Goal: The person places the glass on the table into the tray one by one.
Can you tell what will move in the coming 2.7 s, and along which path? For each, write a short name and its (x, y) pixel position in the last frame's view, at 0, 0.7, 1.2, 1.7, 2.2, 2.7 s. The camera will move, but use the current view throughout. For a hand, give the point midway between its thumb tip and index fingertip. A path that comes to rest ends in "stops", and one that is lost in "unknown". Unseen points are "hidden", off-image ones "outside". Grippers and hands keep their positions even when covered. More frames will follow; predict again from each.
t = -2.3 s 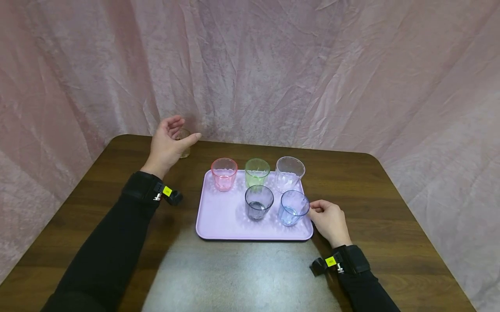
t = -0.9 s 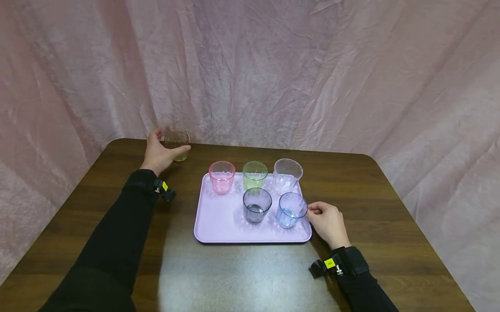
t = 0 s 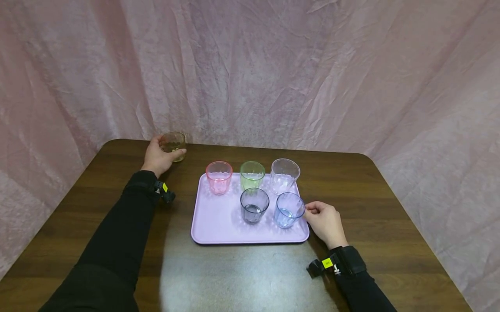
yellow transparent glass: (174, 146) (173, 146) (174, 140) (179, 136) (183, 137) (188, 137)
left hand: (172, 143) (171, 142) (172, 136) (176, 131) (182, 132) (187, 132)

